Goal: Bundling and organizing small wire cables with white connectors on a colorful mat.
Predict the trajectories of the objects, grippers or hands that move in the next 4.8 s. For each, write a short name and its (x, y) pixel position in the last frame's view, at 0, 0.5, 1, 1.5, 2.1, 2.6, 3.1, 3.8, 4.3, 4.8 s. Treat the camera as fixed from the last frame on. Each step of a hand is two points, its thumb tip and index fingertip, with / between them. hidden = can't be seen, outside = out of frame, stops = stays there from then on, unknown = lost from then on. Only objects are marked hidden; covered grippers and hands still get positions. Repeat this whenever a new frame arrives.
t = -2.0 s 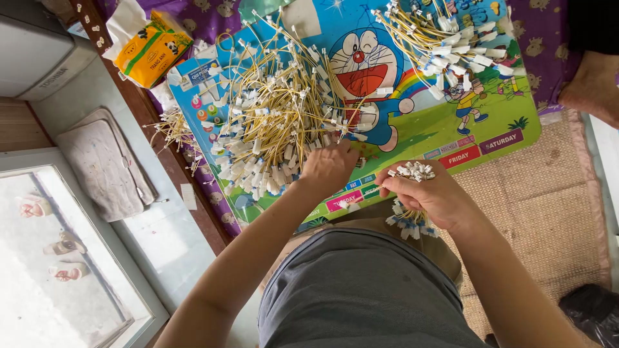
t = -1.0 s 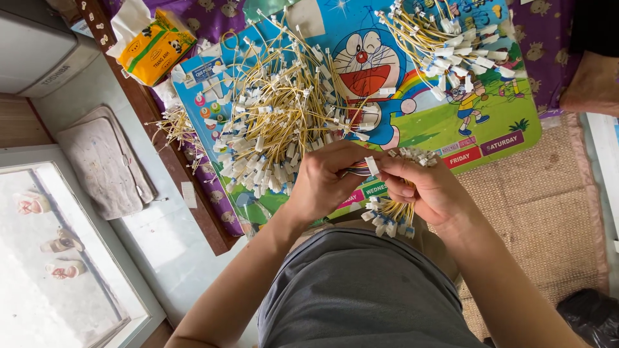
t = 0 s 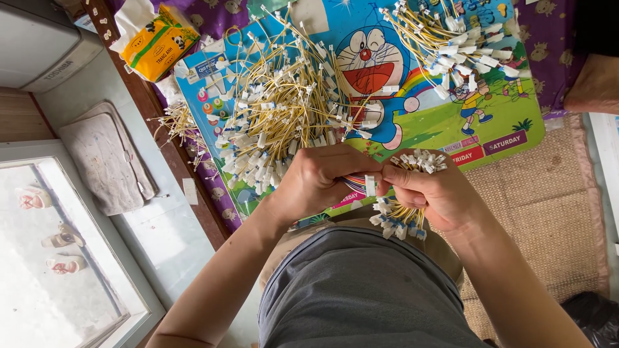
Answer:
bundle of yellow wires with white connectors: (407, 195) (407, 189) (403, 183) (417, 169) (422, 189) (407, 192) (406, 193) (412, 193) (416, 192) (410, 192)
multicolored wire harness with wide white connector: (362, 184) (357, 175) (264, 94) (331, 129) (345, 152) (362, 151) (371, 172) (362, 174) (361, 171) (365, 169)
left hand: (370, 175)/(383, 166) (369, 179)/(377, 162) (274, 94)/(269, 81) (331, 115)/(337, 119) (335, 155)/(340, 158) (365, 158)/(363, 153) (374, 169)/(387, 159) (368, 172)/(379, 160) (379, 194)/(386, 159) (374, 168)/(382, 153)
right hand: (383, 170)/(371, 169) (368, 175)/(364, 171) (395, 151)/(391, 158) (406, 134)/(391, 134) (395, 168)/(394, 165) (384, 167)/(377, 165) stops

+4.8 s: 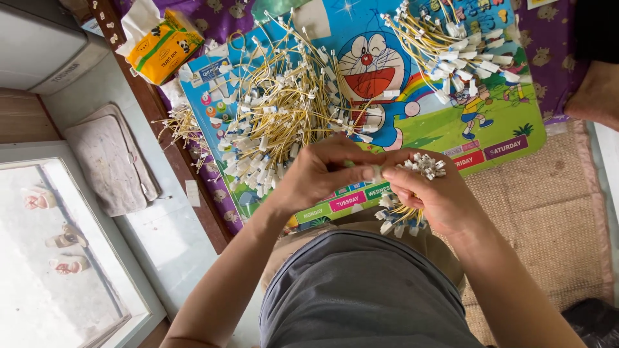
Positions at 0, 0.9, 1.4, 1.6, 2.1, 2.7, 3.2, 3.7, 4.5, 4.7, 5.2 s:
bundle of yellow wires with white connectors: (410, 195) (422, 179) (422, 193) (421, 194) (417, 192) (418, 192) (411, 189) (410, 190) (414, 192) stops
multicolored wire harness with wide white connector: (366, 172) (358, 156) hidden hidden hidden hidden (372, 148) (362, 154) (361, 170) (364, 172) (342, 132)
left hand: (375, 171)/(382, 157) (358, 159)/(364, 159) (347, 136)/(352, 138) (346, 140)/(355, 142) (340, 138)/(351, 139) (360, 140)/(361, 139) (374, 158)/(379, 152) (372, 165)/(374, 156) (383, 180)/(385, 162) (370, 170)/(379, 157) (357, 149)/(349, 135)
right hand: (388, 174)/(380, 171) (402, 145)/(392, 134) (393, 171)/(389, 167) (394, 173)/(389, 168) (391, 169)/(387, 164) (394, 165)/(391, 161) (386, 157)/(384, 154) (390, 159)/(385, 154) (385, 166)/(378, 166) (384, 169)/(377, 168) (397, 156)/(391, 160)

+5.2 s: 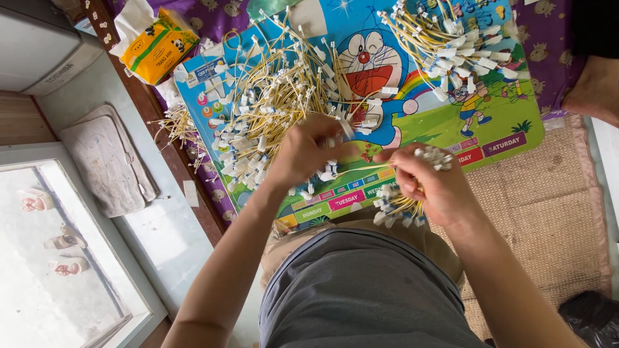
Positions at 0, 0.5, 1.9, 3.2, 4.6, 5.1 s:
bundle of yellow wires with white connectors: (414, 189) (420, 178) (410, 187) (412, 196) (418, 188) (434, 175)
multicolored wire harness with wide white connector: (339, 132) (294, 94) (366, 136) (365, 171) (326, 125) (292, 99)
left hand: (355, 149)/(346, 135) (315, 96)/(316, 102) (368, 145)/(371, 137) (368, 169)/(380, 155) (339, 138)/(330, 122) (312, 99)/(311, 105)
right hand: (394, 156)/(389, 160) (420, 138)/(411, 156) (384, 157)/(382, 153) (392, 167)/(378, 177) (401, 151)/(392, 155) (434, 132)/(431, 147)

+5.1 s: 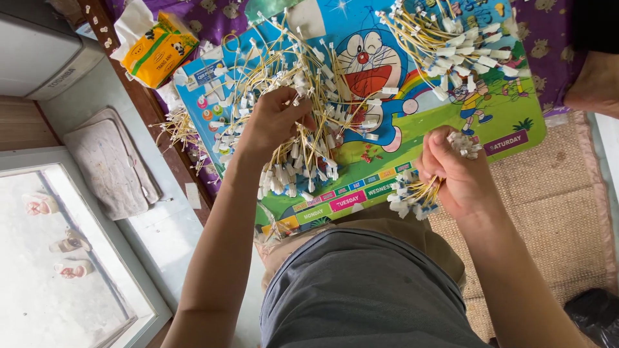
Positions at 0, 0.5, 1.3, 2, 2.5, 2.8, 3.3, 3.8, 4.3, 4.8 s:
bundle of yellow wires with white connectors: (434, 177) (401, 170) (437, 189) (407, 186) (417, 195) (415, 194) (422, 191) (423, 193) (437, 175) (433, 181)
multicolored wire harness with wide white connector: (291, 102) (343, 134) (357, 143) (369, 151) (367, 163) (367, 170) (368, 170) (342, 115) (364, 84) (365, 142)
left hand: (311, 102)/(311, 108) (348, 147)/(352, 141) (355, 143)/(359, 144) (376, 159)/(375, 149) (375, 167)/(386, 157) (374, 171)/(385, 158) (368, 175)/(386, 161) (357, 117)/(352, 107) (346, 75)/(367, 82) (367, 149)/(365, 144)
right hand: (434, 133)/(431, 149) (373, 135)/(372, 121) (432, 172)/(422, 169) (388, 150)/(383, 150) (392, 159)/(383, 162) (387, 164)/(381, 164) (390, 169)/(383, 167) (396, 171)/(396, 173) (426, 137)/(428, 134) (412, 150)/(411, 150)

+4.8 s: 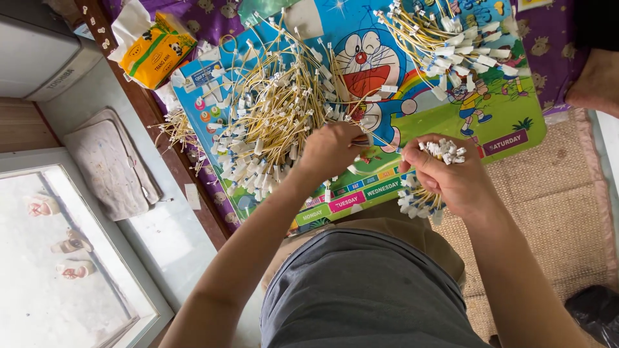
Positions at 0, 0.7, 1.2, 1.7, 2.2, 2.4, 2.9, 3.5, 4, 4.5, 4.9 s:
bundle of yellow wires with white connectors: (429, 181) (415, 187) (402, 189) (413, 187) (408, 193) (413, 194) (414, 192) (461, 172) (414, 161) (432, 189) (426, 189)
multicolored wire harness with wide white connector: (361, 141) (357, 131) (375, 143) (364, 156) (361, 170) (358, 171) (366, 178) (364, 115) (361, 134) (375, 144) (375, 137)
left hand: (363, 148)/(361, 143) (362, 138)/(360, 138) (378, 152)/(378, 138) (367, 165)/(375, 158) (371, 166)/(382, 156) (381, 184)/(387, 169) (379, 185)/(382, 172) (352, 123)/(364, 117) (379, 148)/(385, 137) (374, 150)/(369, 147) (375, 149)/(370, 143)
right hand: (407, 150)/(406, 150) (391, 157)/(386, 157) (392, 151)/(385, 153) (390, 158)/(388, 144) (383, 162)/(373, 163) (387, 166)/(377, 168) (388, 173)/(381, 170) (467, 121)/(468, 136) (390, 130)/(384, 118) (406, 165)/(402, 165) (402, 161)/(398, 161)

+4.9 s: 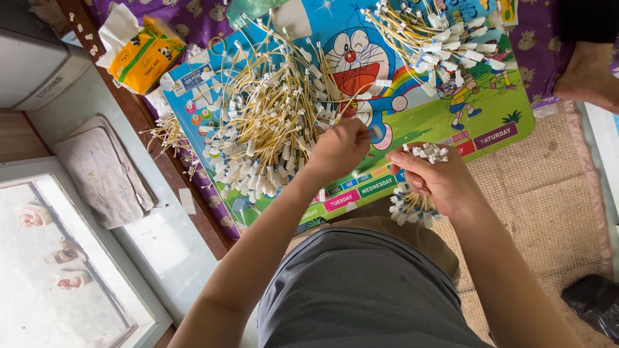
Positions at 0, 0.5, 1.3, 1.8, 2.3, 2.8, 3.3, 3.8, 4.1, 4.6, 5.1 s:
bundle of yellow wires with white connectors: (420, 184) (401, 185) (405, 186) (407, 180) (432, 170) (433, 171) (412, 169) (430, 178) (420, 181) (412, 186) (401, 188)
multicolored wire harness with wide white connector: (368, 134) (372, 147) (360, 165) (360, 163) (341, 144) (342, 144) (351, 156) (358, 146) (345, 135) (354, 140) (366, 150)
left hand: (369, 146)/(364, 140) (379, 154)/(378, 144) (362, 163)/(377, 153) (367, 163)/(381, 148) (351, 158)/(334, 148) (344, 148)/(337, 151) (358, 165)/(354, 172) (355, 155)/(350, 149) (345, 144)/(345, 140) (359, 148)/(355, 146) (375, 159)/(374, 150)
right hand: (395, 157)/(391, 157) (389, 150)/(382, 149) (377, 157)/(371, 157) (377, 157)/(370, 158) (414, 149)/(422, 152) (414, 137)/(415, 131) (388, 159)/(387, 149) (411, 161)/(409, 153) (399, 159)/(393, 157) (390, 160)/(384, 161) (385, 155)/(377, 159)

